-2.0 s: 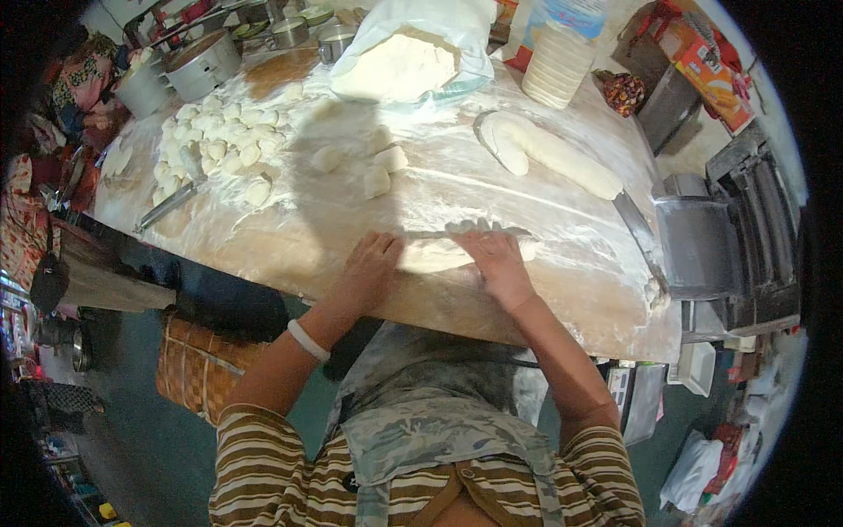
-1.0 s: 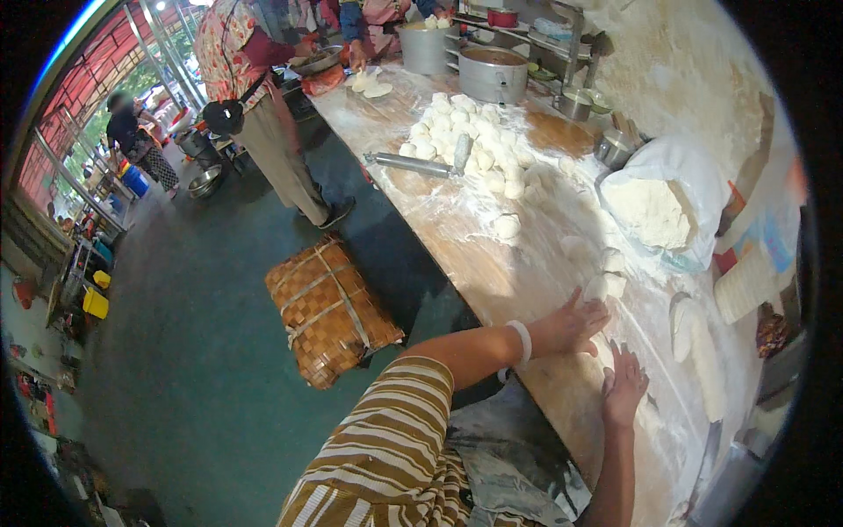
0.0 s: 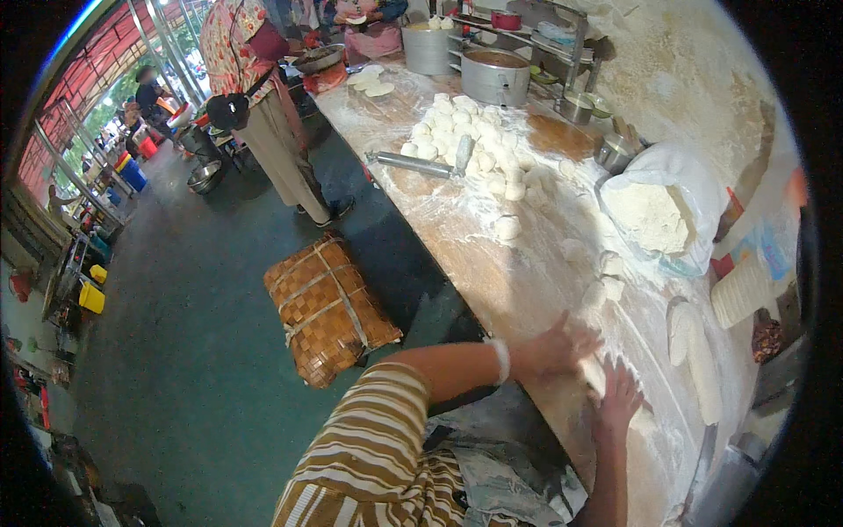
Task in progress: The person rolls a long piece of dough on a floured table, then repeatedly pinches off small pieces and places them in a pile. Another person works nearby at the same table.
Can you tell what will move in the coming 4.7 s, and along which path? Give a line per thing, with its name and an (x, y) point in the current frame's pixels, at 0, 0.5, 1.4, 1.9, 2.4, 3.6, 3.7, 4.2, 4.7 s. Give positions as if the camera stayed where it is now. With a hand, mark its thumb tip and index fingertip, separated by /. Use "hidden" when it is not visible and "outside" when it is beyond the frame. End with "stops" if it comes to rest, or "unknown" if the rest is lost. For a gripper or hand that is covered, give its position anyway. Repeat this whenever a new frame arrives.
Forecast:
short dough log: (603, 382) (586, 387) (594, 382) (585, 401) (584, 394) (573, 388) (568, 381) (562, 377) (560, 377)
left hand: (575, 376)/(596, 347) (544, 379)/(564, 362) (555, 361)/(576, 337) (555, 402)/(579, 382) (535, 379)/(566, 351) (553, 386)/(570, 368) (539, 367)/(551, 352) (586, 421)/(603, 400) (591, 418)/(608, 396)
right hand: (595, 401)/(612, 367) (595, 421)/(610, 393) (615, 424)/(630, 397) (592, 430)/(602, 403) (587, 434)/(616, 406) (572, 412)/(593, 389) (581, 418)/(602, 396) (624, 429)/(637, 414) (615, 404)/(620, 401)

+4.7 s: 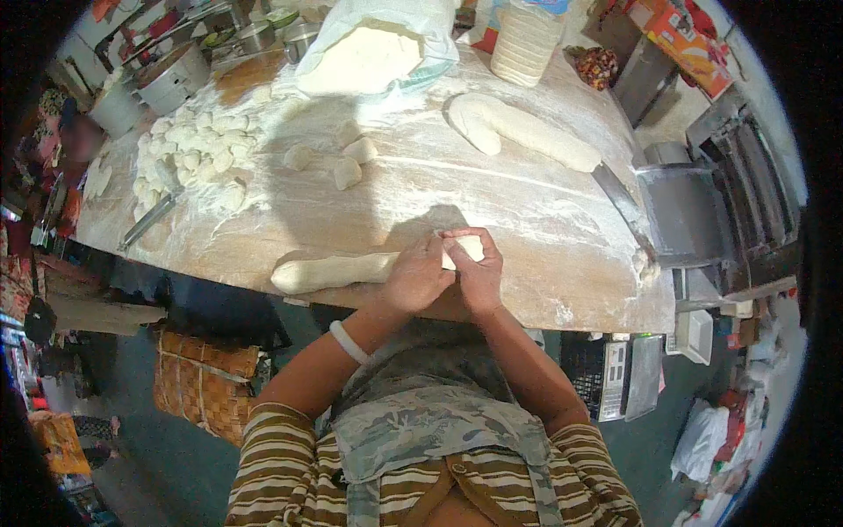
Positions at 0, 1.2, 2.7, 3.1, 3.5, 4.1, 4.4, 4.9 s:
short dough log: (374, 267) (357, 269) (352, 269) (357, 269) (368, 261) (369, 266) (363, 271) (395, 252)
small dough piece: (466, 249) (343, 172) stops
small dough piece: hidden (442, 239) (383, 172) stops
small dough piece: hidden hidden (434, 237) (439, 234) (404, 195) stops
small dough piece: hidden hidden hidden hidden hidden (438, 231) (430, 244) (428, 181)
left hand: (445, 270)/(442, 238) (432, 264)/(426, 236) (416, 262)/(408, 236) (428, 255)/(417, 233) (395, 268)/(385, 238) (414, 261)/(407, 239) (425, 250)/(418, 229) (398, 269)/(384, 245)
right hand: (451, 241)/(453, 233) (427, 232)/(430, 226) (410, 232)/(417, 224) (440, 204)/(440, 204) (453, 183)/(439, 188) (416, 225)/(422, 222) (429, 202)/(424, 202) (424, 221)/(424, 216)

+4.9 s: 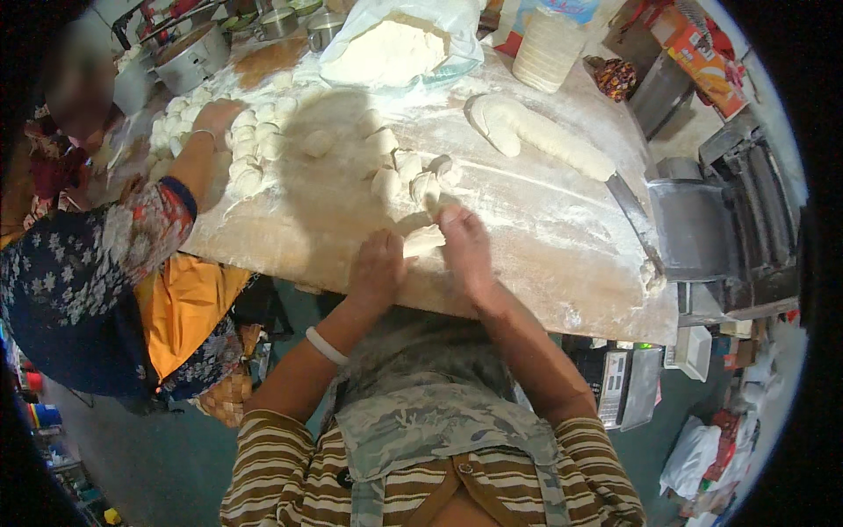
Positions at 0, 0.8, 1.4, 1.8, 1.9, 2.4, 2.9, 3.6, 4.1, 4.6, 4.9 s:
short dough log: (411, 245) (396, 260) (420, 252) (428, 248) (434, 246) (443, 253) (451, 259) hidden hidden hidden hidden
long thick dough log: (543, 129) (543, 129) (543, 129) (543, 129) (543, 129) (543, 129) (543, 129) (543, 129) (543, 129) (534, 128) (527, 147)
small dough piece: hidden (447, 252) (402, 193) (402, 193) (402, 193) (402, 193) hidden hidden hidden hidden hidden
small dough piece: hidden hidden hidden (445, 242) (449, 242) (432, 266) (424, 229) (419, 231) hidden hidden hidden
left hand: (413, 262)/(401, 238) (446, 252)/(433, 233) (413, 271)/(404, 244) (422, 260)/(416, 241) (421, 263)/(415, 246) (442, 265)/(438, 248) (457, 281)/(446, 239) (483, 270)/(479, 224) (453, 192)/(445, 142) (502, 137)/(479, 97) (458, 147)/(459, 127)
right hand: (444, 216)/(443, 212) (451, 198)/(441, 198) (448, 218)/(438, 219) (420, 235)/(428, 230) (424, 234)/(431, 229) (425, 226)/(415, 212) (445, 264)/(444, 241) (572, 261)/(579, 244) (570, 199)/(598, 165) (565, 169)/(578, 137) (577, 170)/(579, 152)

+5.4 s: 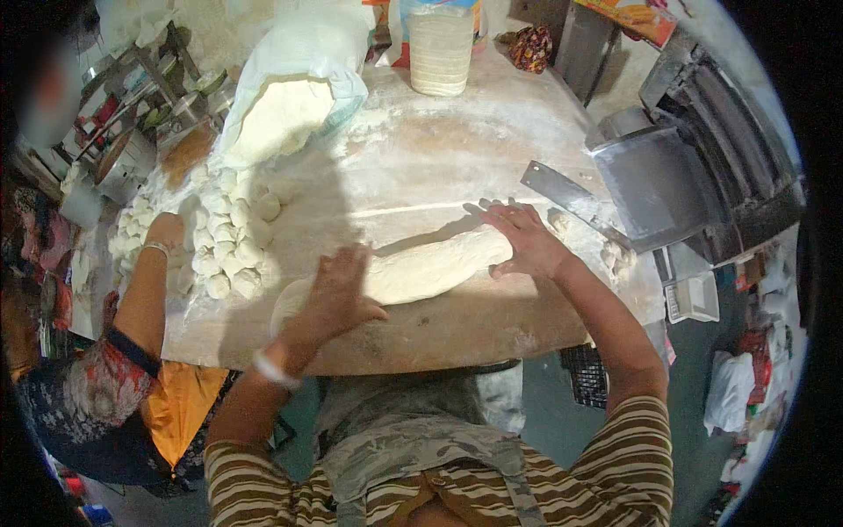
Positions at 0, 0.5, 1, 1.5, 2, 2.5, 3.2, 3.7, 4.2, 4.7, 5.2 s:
long thick dough log: (408, 274) (403, 280) (380, 281) (378, 283) (392, 276) (375, 279) (355, 284) (349, 291) (344, 300) (337, 301) (356, 306)
left hand: (373, 307)/(358, 248) (351, 298)/(343, 285) (366, 299)/(356, 267) (366, 310)/(353, 265) (346, 316)/(338, 283) (313, 325)/(305, 289) (432, 286)/(415, 239) (352, 318)/(322, 274) (292, 336)/(291, 313) (419, 296)/(396, 251) (444, 314)/(438, 275)
right hand: (496, 274)/(482, 209) (475, 259)/(467, 226) (418, 264)/(418, 221) (405, 282)/(399, 235) (446, 239)/(455, 209) (440, 231)/(448, 196) (451, 227)/(451, 204) (428, 274)/(416, 237) (416, 291)/(402, 253) (441, 279)/(443, 231) (441, 307)/(449, 268)

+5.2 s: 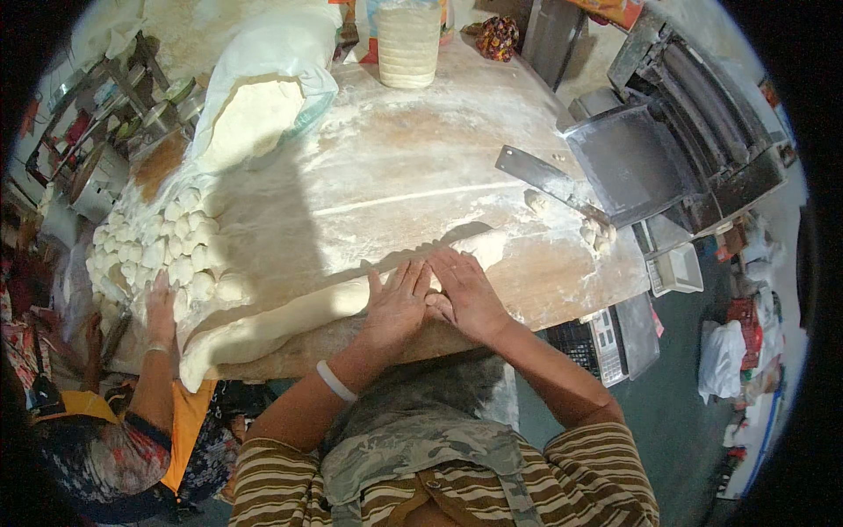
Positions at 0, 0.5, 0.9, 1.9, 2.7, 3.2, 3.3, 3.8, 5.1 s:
long thick dough log: (342, 299) (326, 299) (337, 297) (356, 320) (376, 302) (361, 311) (355, 329) (343, 309) (344, 310)
left hand: (431, 301)/(423, 263) (414, 293)/(402, 255) (360, 322)/(341, 283) (405, 342)/(404, 296) (390, 316)/(392, 282) (425, 322)/(423, 281) (432, 346)/(429, 302) (416, 309)/(408, 278) (473, 279)/(469, 263)
right hand: (429, 294)/(433, 254) (443, 245)/(435, 219) (454, 281)/(450, 237) (446, 322)/(440, 282) (483, 288)/(473, 251) (443, 297)/(448, 263) (458, 321)/(466, 279) (472, 278)/(471, 246) (505, 226)/(503, 233)

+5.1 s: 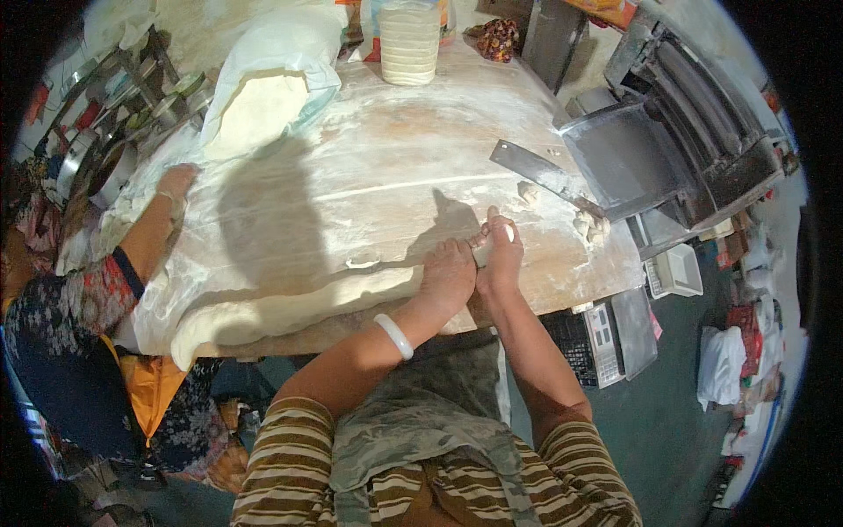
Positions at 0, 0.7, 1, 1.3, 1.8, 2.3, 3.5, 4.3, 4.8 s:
long thick dough log: (336, 292) (317, 304) (316, 302) (305, 306) (295, 309) (330, 304) (315, 301) (323, 302) (304, 308)
small dough piece: (497, 242) (342, 185) stops
small dough piece: hidden hidden (454, 242) (463, 246) (373, 183) stops
left hand: (463, 266)/(459, 250) (438, 273)/(426, 244) (431, 271)/(424, 249) (444, 268)/(434, 252) (398, 287)/(389, 260) (358, 316)/(339, 281) (383, 295)/(371, 259) (450, 280)/(442, 250) (443, 274)/(440, 257)
right hand: (492, 212)/(490, 219) (455, 229)/(454, 219) (436, 232)/(444, 230) (460, 211)/(462, 218) (440, 223)/(440, 213) (507, 177)/(500, 190) (428, 275)/(427, 242) (455, 249)/(456, 244) (465, 222)/(468, 228)

